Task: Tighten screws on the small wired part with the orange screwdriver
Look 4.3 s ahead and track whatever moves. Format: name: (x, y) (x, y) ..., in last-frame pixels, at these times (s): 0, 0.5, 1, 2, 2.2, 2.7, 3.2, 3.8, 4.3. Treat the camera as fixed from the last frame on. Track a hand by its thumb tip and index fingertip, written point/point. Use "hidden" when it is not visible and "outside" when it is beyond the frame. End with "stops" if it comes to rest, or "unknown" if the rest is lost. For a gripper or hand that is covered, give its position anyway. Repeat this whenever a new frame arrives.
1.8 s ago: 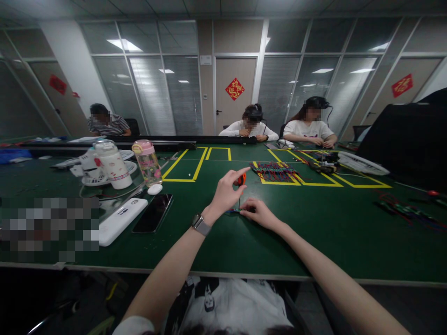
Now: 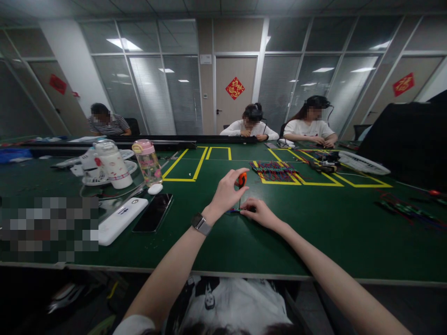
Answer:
left hand: (245, 188)/(250, 170) (246, 188)/(251, 170) (245, 184)/(252, 168) (244, 178)/(248, 166) (243, 176)/(247, 169) (240, 175)/(246, 166) (240, 176)/(246, 165) (245, 178)/(247, 167) (239, 173)/(243, 165)

